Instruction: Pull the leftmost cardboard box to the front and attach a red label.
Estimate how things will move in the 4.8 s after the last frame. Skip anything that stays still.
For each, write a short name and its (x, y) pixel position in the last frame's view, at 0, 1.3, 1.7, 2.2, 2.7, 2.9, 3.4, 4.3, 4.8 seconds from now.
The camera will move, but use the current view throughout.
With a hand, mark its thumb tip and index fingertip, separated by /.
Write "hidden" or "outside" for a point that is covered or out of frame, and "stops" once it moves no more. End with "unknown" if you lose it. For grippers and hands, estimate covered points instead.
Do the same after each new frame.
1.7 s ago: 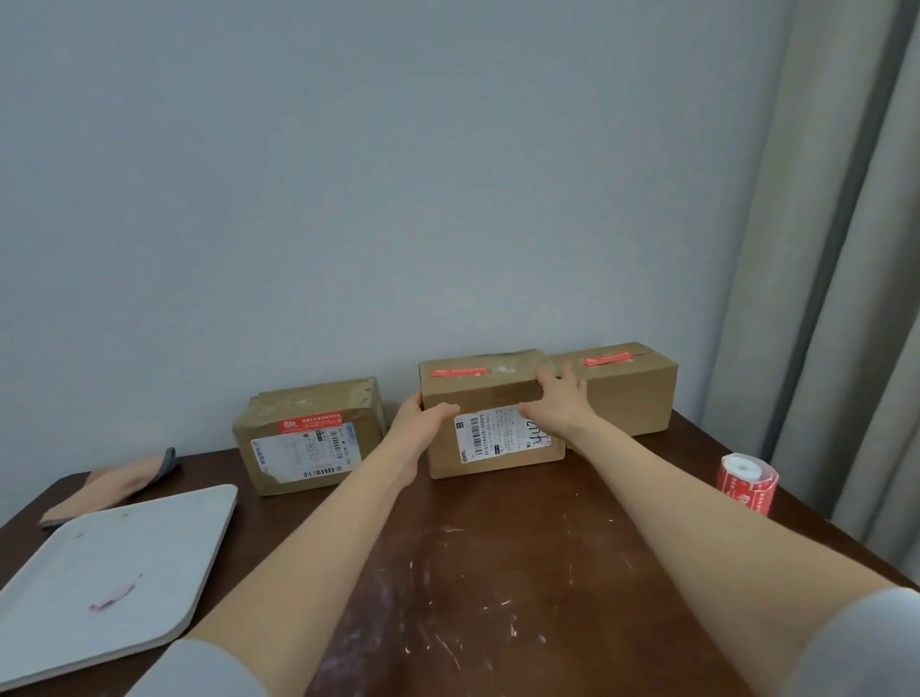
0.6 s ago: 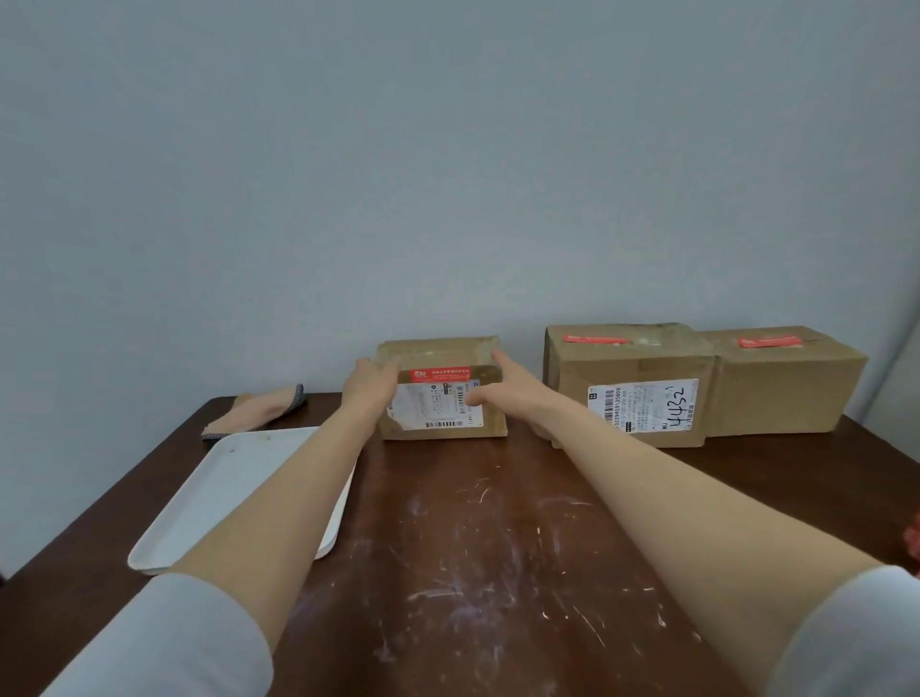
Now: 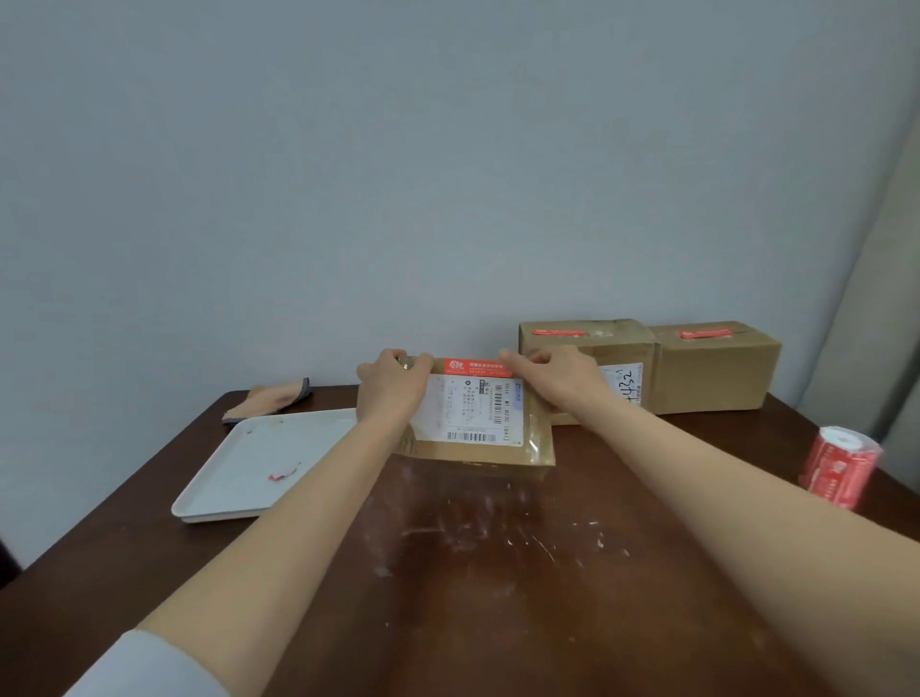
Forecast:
small taped cardboard box with white shipping label: (474, 414) (603, 474) (603, 475) (604, 477) (608, 478) stops
red label sticker: (476, 368) (602, 419) (600, 421) (600, 419) (608, 420) (613, 420) stops
left hand: (427, 353)/(402, 352) (567, 406)/(561, 391) (562, 399)/(558, 390) (564, 397)/(560, 395) (570, 397)/(568, 397) (575, 397)/(573, 397) (571, 394)/(566, 398) (572, 395)/(569, 407) (579, 396)/(576, 407)
right hand: (498, 348)/(522, 382) (635, 412)/(651, 413) (635, 415)/(653, 408) (636, 413)/(653, 405) (642, 413)/(657, 407) (651, 414)/(666, 405) stops

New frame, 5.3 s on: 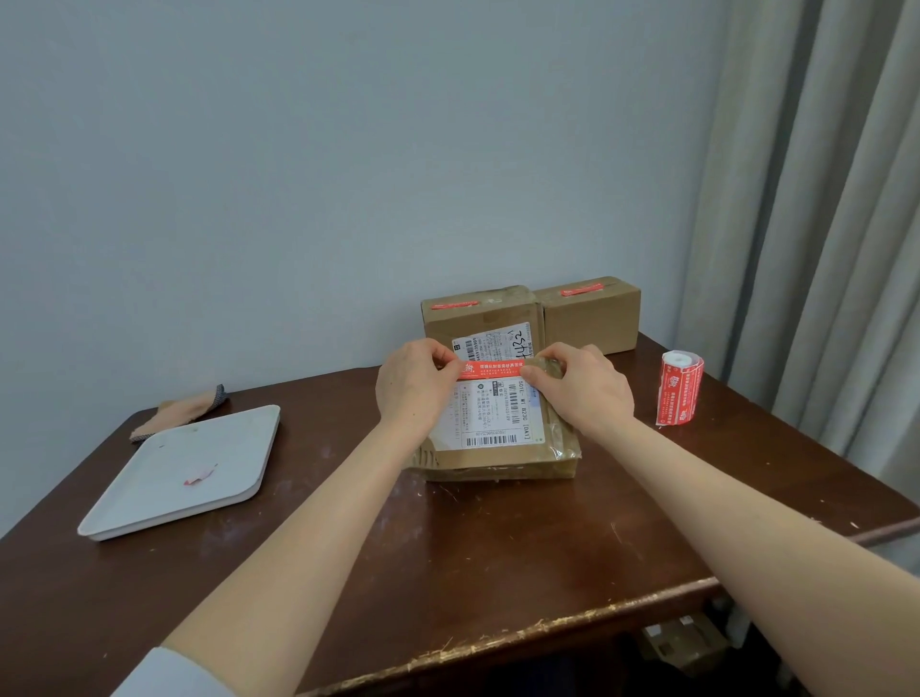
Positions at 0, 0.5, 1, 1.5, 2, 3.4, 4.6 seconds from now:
red label sticker: (490, 369) (489, 369) (489, 369) (490, 369) (461, 336) (474, 335) (476, 374)
left hand: (460, 352)/(456, 361) (459, 351)/(457, 363) (461, 351)/(459, 366) (464, 351)/(462, 364) (433, 339)/(435, 347) (450, 330)/(447, 334) (451, 365)/(449, 351)
right hand: (520, 361)/(539, 351) (520, 361)/(538, 352) (519, 362)/(538, 351) (519, 361)/(537, 352) (528, 357)/(536, 354) (487, 322)/(499, 337) (484, 368)/(515, 363)

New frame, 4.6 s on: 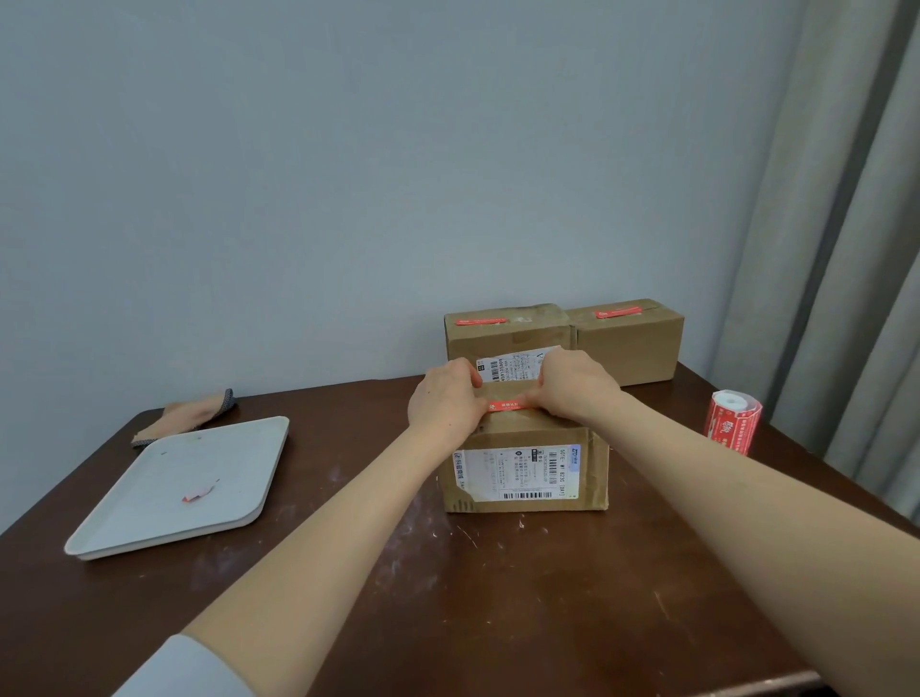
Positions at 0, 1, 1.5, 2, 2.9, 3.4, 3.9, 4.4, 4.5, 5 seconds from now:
left hand: (477, 392)/(476, 376) (469, 379)/(477, 372) (522, 433)/(512, 390) (520, 439)/(503, 390) (518, 447)/(510, 391) (522, 441)/(518, 390) (507, 449)/(490, 396) (522, 455)/(507, 385) (522, 456)/(508, 391) (511, 453)/(489, 389)
right hand: (513, 397)/(549, 396) (544, 380)/(533, 383) (501, 434)/(503, 399) (521, 451)/(537, 404) (517, 451)/(513, 390) (517, 451)/(515, 396) (525, 453)/(543, 408) (506, 452)/(504, 380) (505, 452)/(503, 391) (514, 456)/(536, 403)

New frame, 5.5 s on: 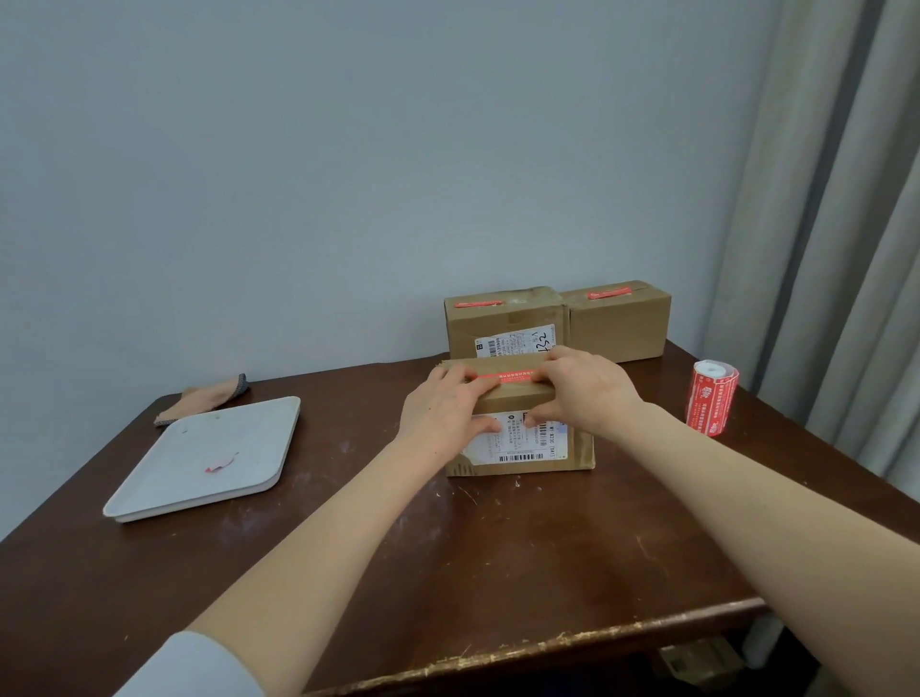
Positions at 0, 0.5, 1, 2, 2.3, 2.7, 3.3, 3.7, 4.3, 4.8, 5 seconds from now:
small taped cardboard box with white shipping label: (517, 418) (517, 418) (517, 418) (517, 418) (517, 418) (517, 418) (517, 418) (517, 418) (517, 418) (510, 386) (513, 372)
left hand: (504, 416)/(500, 364) (503, 415)/(498, 365) (510, 417)/(500, 359) (511, 417)/(498, 363) (496, 415)/(480, 363) (493, 415)/(479, 356) (490, 415)/(477, 364) (485, 413)/(474, 364) (456, 431)/(417, 384) (447, 362)/(432, 357) (449, 349)/(452, 348)
right hand: (515, 419)/(536, 387) (515, 418)/(534, 378) (510, 416)/(508, 356) (501, 416)/(507, 370) (512, 415)/(529, 373) (514, 415)/(529, 372) (513, 414)/(525, 373) (514, 412)/(526, 369) (553, 429)/(595, 365) (568, 343)/(587, 332) (563, 325)/(578, 326)

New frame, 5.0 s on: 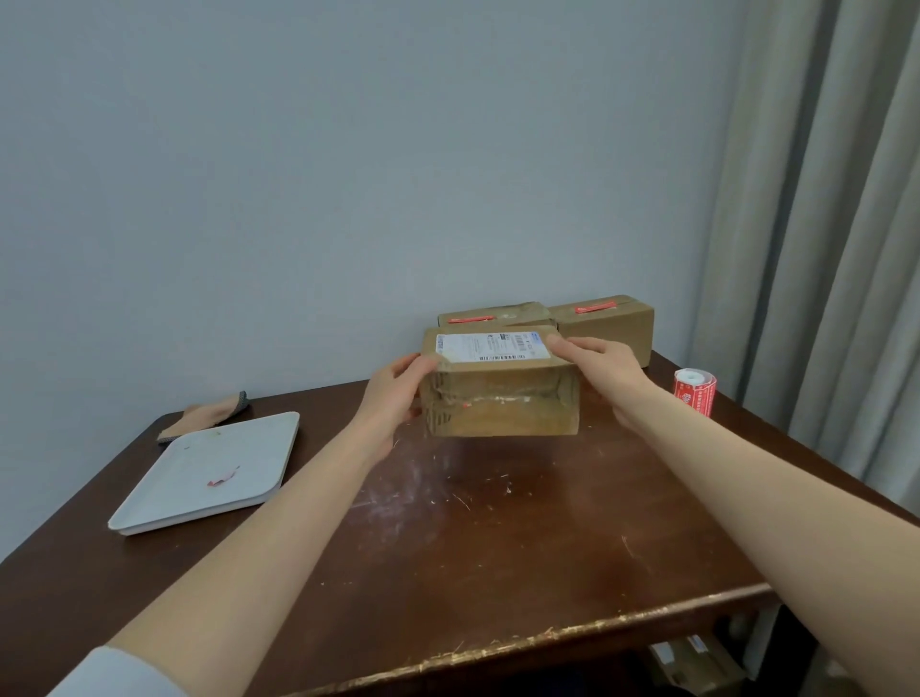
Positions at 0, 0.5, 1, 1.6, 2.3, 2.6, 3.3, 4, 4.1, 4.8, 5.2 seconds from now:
small taped cardboard box with white shipping label: (500, 381) (500, 382) (495, 400) (493, 411) (497, 416) stops
red label sticker: hidden (495, 421) (485, 403) (482, 389) stops
left hand: (440, 361)/(443, 360) (431, 358)/(431, 366) (430, 352)/(439, 368) (428, 373)/(419, 361) (462, 395)/(460, 392) (467, 395)/(464, 399) (464, 394)/(464, 402) stops
right hand: (547, 336)/(563, 338) (555, 329)/(555, 364) (536, 337)/(542, 374) (521, 375)/(546, 369) (529, 384)/(549, 380) stops

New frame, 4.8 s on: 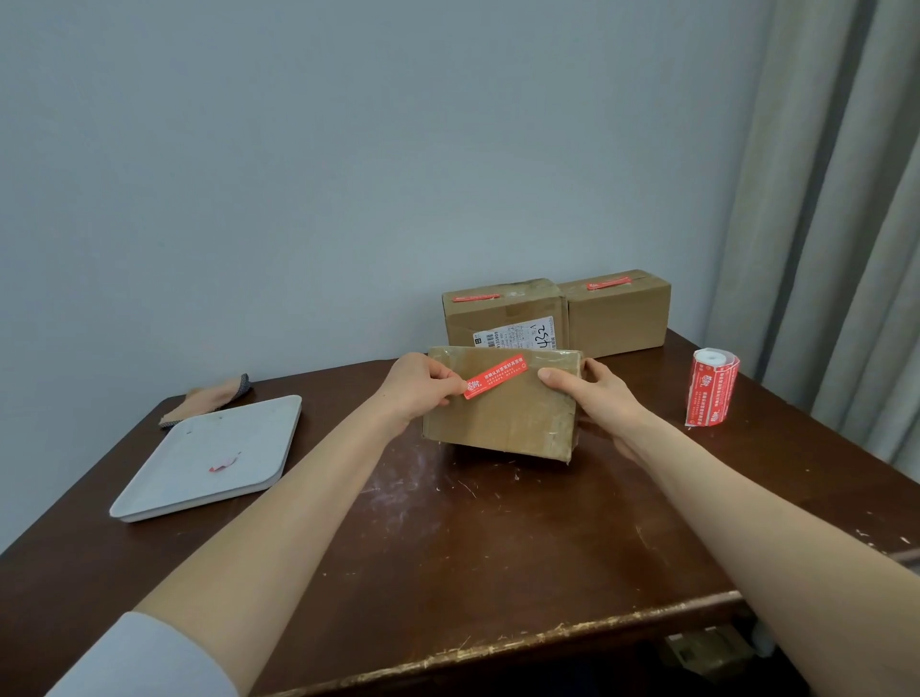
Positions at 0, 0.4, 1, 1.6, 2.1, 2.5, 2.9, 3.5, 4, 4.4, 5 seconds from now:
small taped cardboard box with white shipping label: (502, 404) (501, 404) (501, 407) (502, 408) (511, 409) (527, 412) stops
red label sticker: (494, 377) (492, 378) (491, 379) (480, 375) (467, 342) (479, 349) (488, 336) (515, 357) (513, 366) stops
left hand: (467, 382)/(465, 390) (466, 383)/(465, 391) (463, 384)/(464, 390) (452, 384)/(454, 388) (449, 364)/(453, 367) (458, 361)/(457, 371) (457, 339)/(456, 341) (500, 349)/(497, 360) (495, 356)/(496, 359) (496, 361)/(495, 355) (486, 357)/(497, 350)
right hand: (537, 372)/(562, 362) (536, 371)/(560, 360) (537, 375)/(559, 362) (536, 379)/(556, 365) (545, 408)/(550, 358) (572, 343)/(597, 336) (509, 308)/(522, 325) (534, 354)/(553, 365) (536, 362)/(553, 366) (542, 368)/(558, 367) (561, 353)/(560, 357)

